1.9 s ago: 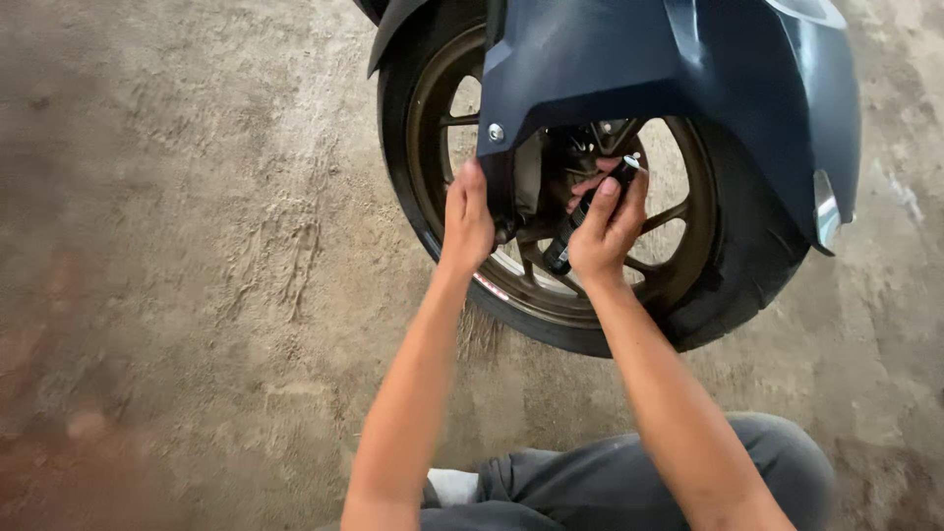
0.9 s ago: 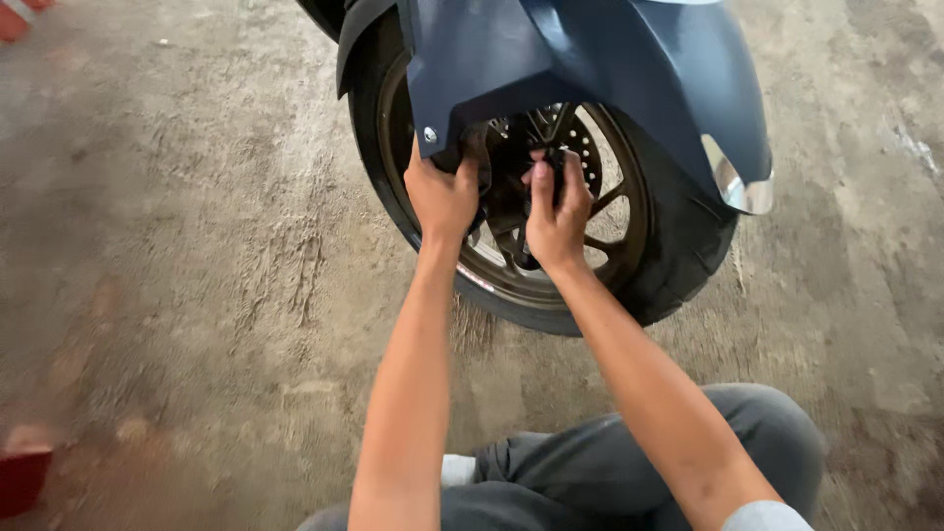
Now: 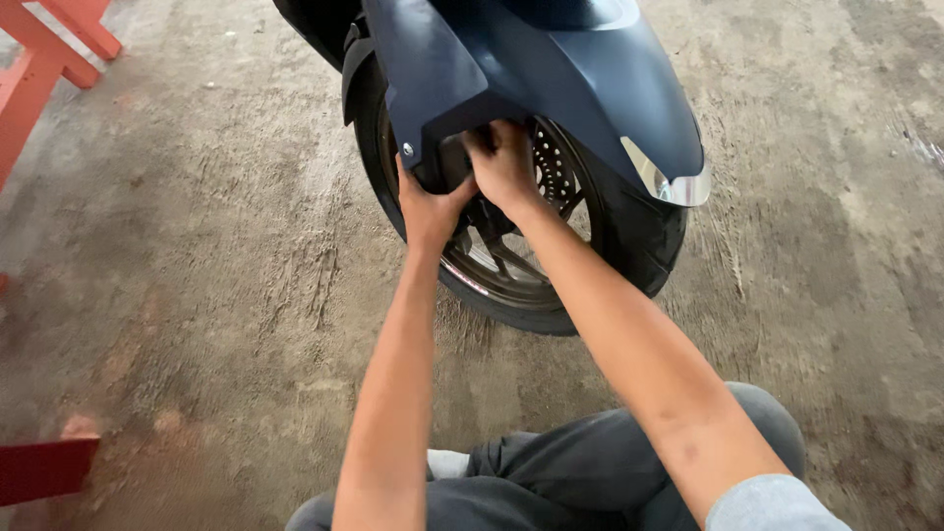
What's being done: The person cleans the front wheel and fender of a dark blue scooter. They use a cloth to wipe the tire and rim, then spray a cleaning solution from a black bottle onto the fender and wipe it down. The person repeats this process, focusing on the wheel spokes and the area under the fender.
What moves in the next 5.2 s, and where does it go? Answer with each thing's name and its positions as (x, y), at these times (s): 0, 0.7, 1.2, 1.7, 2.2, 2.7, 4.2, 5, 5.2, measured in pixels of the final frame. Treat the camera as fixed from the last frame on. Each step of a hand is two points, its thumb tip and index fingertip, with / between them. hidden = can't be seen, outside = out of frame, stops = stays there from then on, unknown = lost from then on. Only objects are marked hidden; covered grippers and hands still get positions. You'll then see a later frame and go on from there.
black spray bottle: (497, 218) hidden hidden (496, 240) (493, 238) (481, 214) (496, 235) (496, 231) hidden
left hand: (473, 173)/(422, 145) (438, 156)/(435, 153) (438, 156)/(431, 146) (447, 161)/(418, 137) (447, 164)/(444, 159) (446, 166)/(440, 160) (443, 163)/(440, 161) (448, 177)/(439, 168) (403, 190)/(400, 190)
right hand: (461, 136)/(474, 123) (421, 167)/(449, 147) (417, 168)/(446, 149) (424, 168)/(443, 130) (428, 169)/(448, 143) (416, 158)/(426, 122) (419, 153)/(433, 163) (421, 152)/(432, 152) (418, 159)/(429, 154)

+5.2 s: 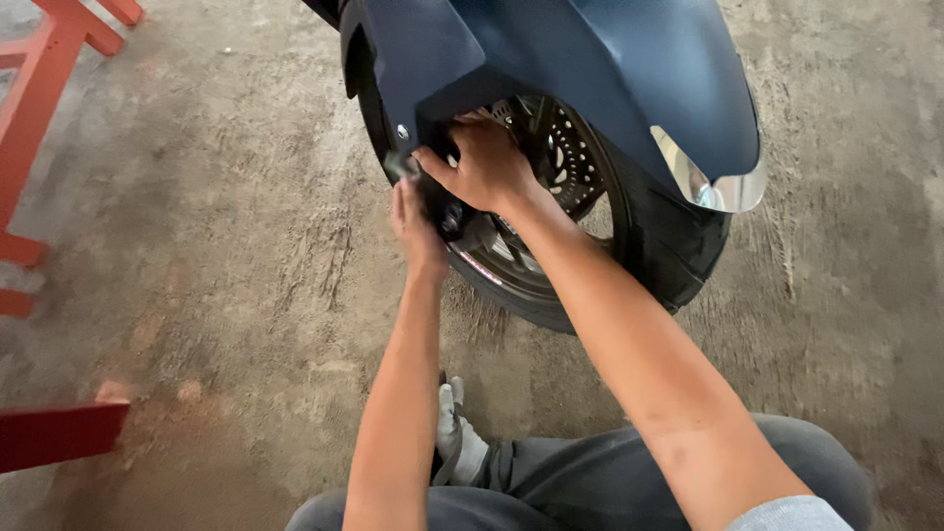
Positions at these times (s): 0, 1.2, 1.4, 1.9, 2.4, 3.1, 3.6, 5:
grey cleaning cloth: (404, 171) (449, 248) (460, 253) (446, 232) (442, 209) (422, 195) (442, 220) (442, 226)
left hand: (410, 181)/(409, 179) (400, 165)/(414, 150) (420, 214)/(441, 206) (417, 200)/(434, 188) (414, 177)/(441, 167) (381, 95)/(387, 59) (418, 90)/(414, 96) (401, 71)/(394, 71)
right hand: (417, 152)/(433, 143) (411, 157)/(446, 146) (409, 157)/(442, 135) (416, 162)/(439, 130) (430, 162)/(441, 142) (481, 134)/(478, 117) (466, 118)/(466, 109) (465, 107)/(468, 96)

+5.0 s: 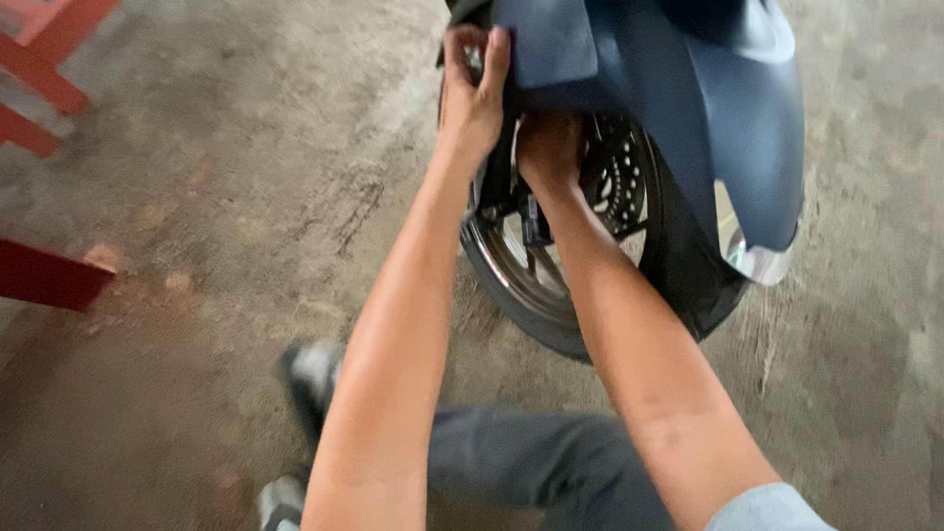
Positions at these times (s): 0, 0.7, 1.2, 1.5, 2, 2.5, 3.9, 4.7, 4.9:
black spray bottle: (534, 211) (534, 224) (546, 254) (529, 233) (529, 236) (541, 247) (549, 255) (513, 211) (511, 205)
grey cleaning cloth: (472, 189) (467, 122) (464, 71) (442, 88) (412, 113) (477, 128) (436, 142) (433, 140) (444, 160)
left hand: (497, 41)/(487, 42) (481, 57)/(488, 13) (496, 30)/(505, 43) (476, 21)/(500, 48) (453, 92)/(459, 77) (464, 121)/(489, 115) (440, 140)/(463, 126) (459, 148)/(459, 121) (447, 161)/(462, 144)
right hand: (527, 103)/(532, 95) (531, 125)/(540, 111) (548, 168)/(558, 141) (529, 150)/(544, 125) (531, 162)/(548, 150) (542, 176)/(563, 157) (552, 183)/(562, 176) (525, 123)/(528, 127) (524, 119)/(525, 126)

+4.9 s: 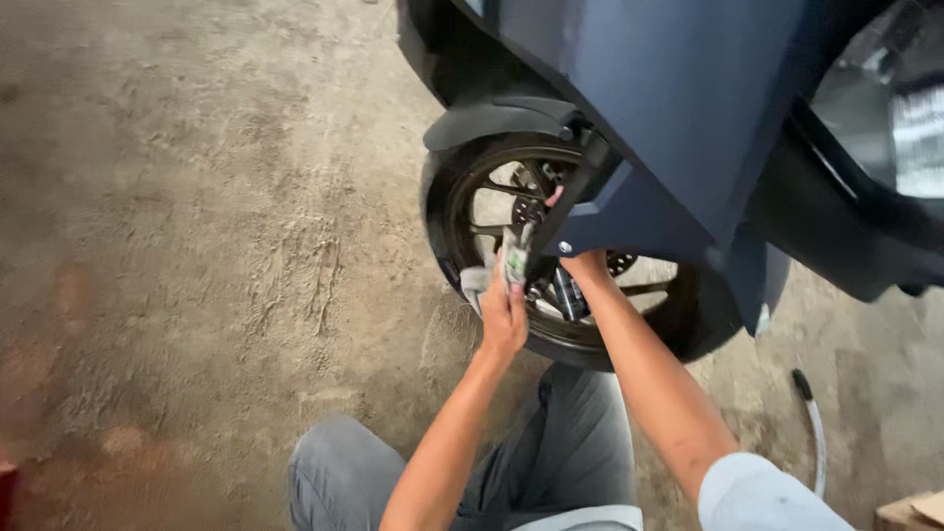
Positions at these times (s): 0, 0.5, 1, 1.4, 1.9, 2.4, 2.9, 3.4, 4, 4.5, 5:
black spray bottle: (569, 292) (578, 295) (571, 278) (541, 318) (529, 276) (507, 241) (514, 240) (556, 242) (605, 218) (594, 222) (572, 224)
grey cleaning cloth: (503, 268) (502, 283) (538, 297) (514, 309) (449, 283) (422, 279) (414, 283) (418, 275) (461, 159) (472, 161) (435, 149)
left hand: (516, 276)/(509, 245) (515, 294)/(519, 282) (579, 326)/(551, 299) (554, 339)/(528, 299) (463, 299)/(468, 294) (438, 295)/(445, 298) (431, 295)/(439, 296) (438, 293)/(441, 291) (508, 163)/(504, 127) (557, 151)/(552, 113) (455, 139)/(459, 128)
right hand: (554, 204)/(548, 204) (558, 212)/(551, 211) (592, 240)/(583, 245) (557, 295)/(571, 281) (506, 278)/(544, 237) (491, 244)/(515, 194) (497, 233)/(542, 198) (525, 227)/(598, 206) (568, 205)/(637, 170) (554, 207)/(625, 174) (538, 222)/(601, 193)

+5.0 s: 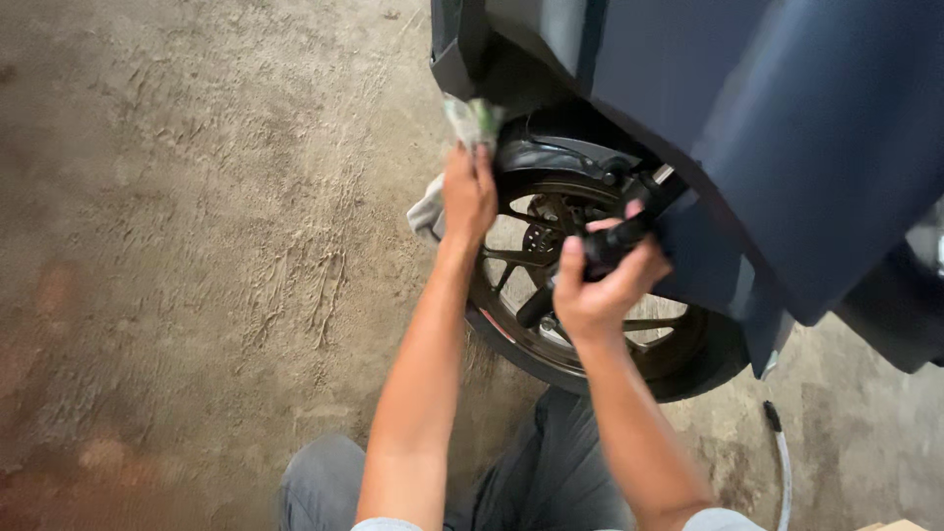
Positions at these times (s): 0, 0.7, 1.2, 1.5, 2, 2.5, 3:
black spray bottle: (608, 246) (632, 281) (625, 278) stops
grey cleaning cloth: (457, 155) (453, 162) (433, 224) (473, 205) (477, 207) (484, 213) (535, 249)
left hand: (480, 147)/(483, 136) (461, 149)/(470, 170) (434, 205)/(443, 216) (513, 197)/(510, 186) (518, 222)/(538, 193) (539, 221)/(537, 196) (565, 255)/(563, 276)
right hand: (572, 242)/(640, 218) (618, 274)/(682, 249) (604, 267)/(671, 240) (602, 265)/(668, 237) (606, 269)/(672, 238) (597, 265)/(656, 238) (588, 270)/(643, 243)

